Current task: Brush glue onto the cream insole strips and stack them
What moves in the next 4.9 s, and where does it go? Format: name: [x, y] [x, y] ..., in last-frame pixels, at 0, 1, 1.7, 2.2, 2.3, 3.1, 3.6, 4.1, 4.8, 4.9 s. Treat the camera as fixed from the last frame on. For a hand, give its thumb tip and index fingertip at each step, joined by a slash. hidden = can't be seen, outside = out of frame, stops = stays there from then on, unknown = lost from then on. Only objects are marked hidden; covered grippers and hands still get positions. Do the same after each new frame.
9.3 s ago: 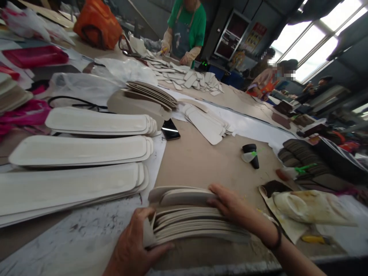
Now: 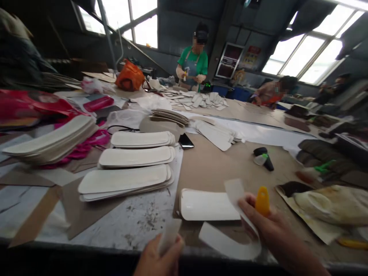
yellow-handled glue brush: [262, 209] [197, 196] [247, 199] [254, 199] [267, 200] [274, 226] [281, 226] [265, 171] [216, 201] [222, 202]
bunch of thin translucent strips: hidden [177, 198] hidden hidden hidden [159, 209] [168, 197] [168, 183] [173, 198] [173, 198]
thin translucent strip: [244, 234] [204, 203] [209, 209] [210, 210] [210, 209] hidden hidden hidden hidden hidden
cream insole strip: [212, 205] [212, 205] [212, 205] [212, 205] [212, 205] [212, 219] [213, 216] [215, 175] stops
right hand: [235, 202]/[237, 216] [197, 203]/[200, 204] [244, 198]/[248, 201] [253, 197]/[256, 200] [261, 197]/[262, 202] [254, 208]/[259, 225] [265, 206]/[260, 216] [255, 165]/[262, 177] [212, 191]/[213, 196] [215, 193]/[218, 199]

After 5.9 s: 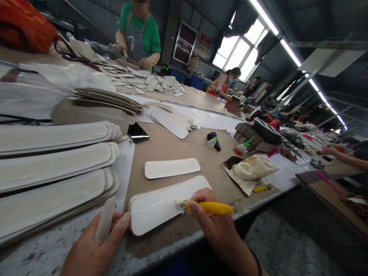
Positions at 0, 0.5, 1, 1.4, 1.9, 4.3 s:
yellow-handled glue brush: [204, 207] [166, 219] [175, 217] [185, 213] [173, 198] [220, 188]
bunch of thin translucent strips: [106, 219] [131, 238] [134, 226] [140, 230] [103, 228] [121, 214]
thin translucent strip: hidden hidden [151, 221] [158, 235] [163, 216] [172, 204]
left hand: [131, 211]/[124, 218] [153, 238]/[156, 258] [158, 224]/[156, 224] [162, 231]/[163, 231] [127, 221]/[122, 225] [142, 211]/[132, 220]
right hand: [194, 201]/[193, 208] [140, 228]/[150, 232] [154, 216]/[158, 226] [166, 206]/[166, 212] [162, 210]/[171, 216] [212, 183]/[211, 192]

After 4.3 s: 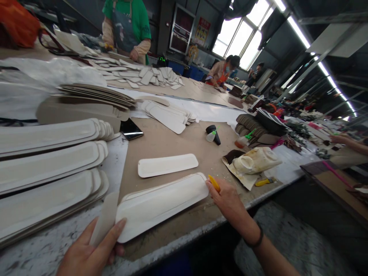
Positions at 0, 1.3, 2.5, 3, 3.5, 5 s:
yellow-handled glue brush: [216, 186] [222, 202] [220, 206] [225, 170] [225, 168] [205, 188]
bunch of thin translucent strips: [105, 219] [72, 235] hidden hidden [100, 214] [102, 217]
thin translucent strip: [163, 205] [159, 211] [155, 214] hidden hidden hidden
cream insole strip: [163, 208] [160, 211] [154, 215] [176, 169] [167, 172] [167, 172]
left hand: [128, 215]/[120, 223] [98, 232]/[96, 246] unknown
right hand: [208, 181]/[208, 190] [206, 190]/[205, 191] [207, 191]/[208, 199] [211, 158]/[216, 165] [219, 158]/[214, 166] [199, 184]/[200, 185]

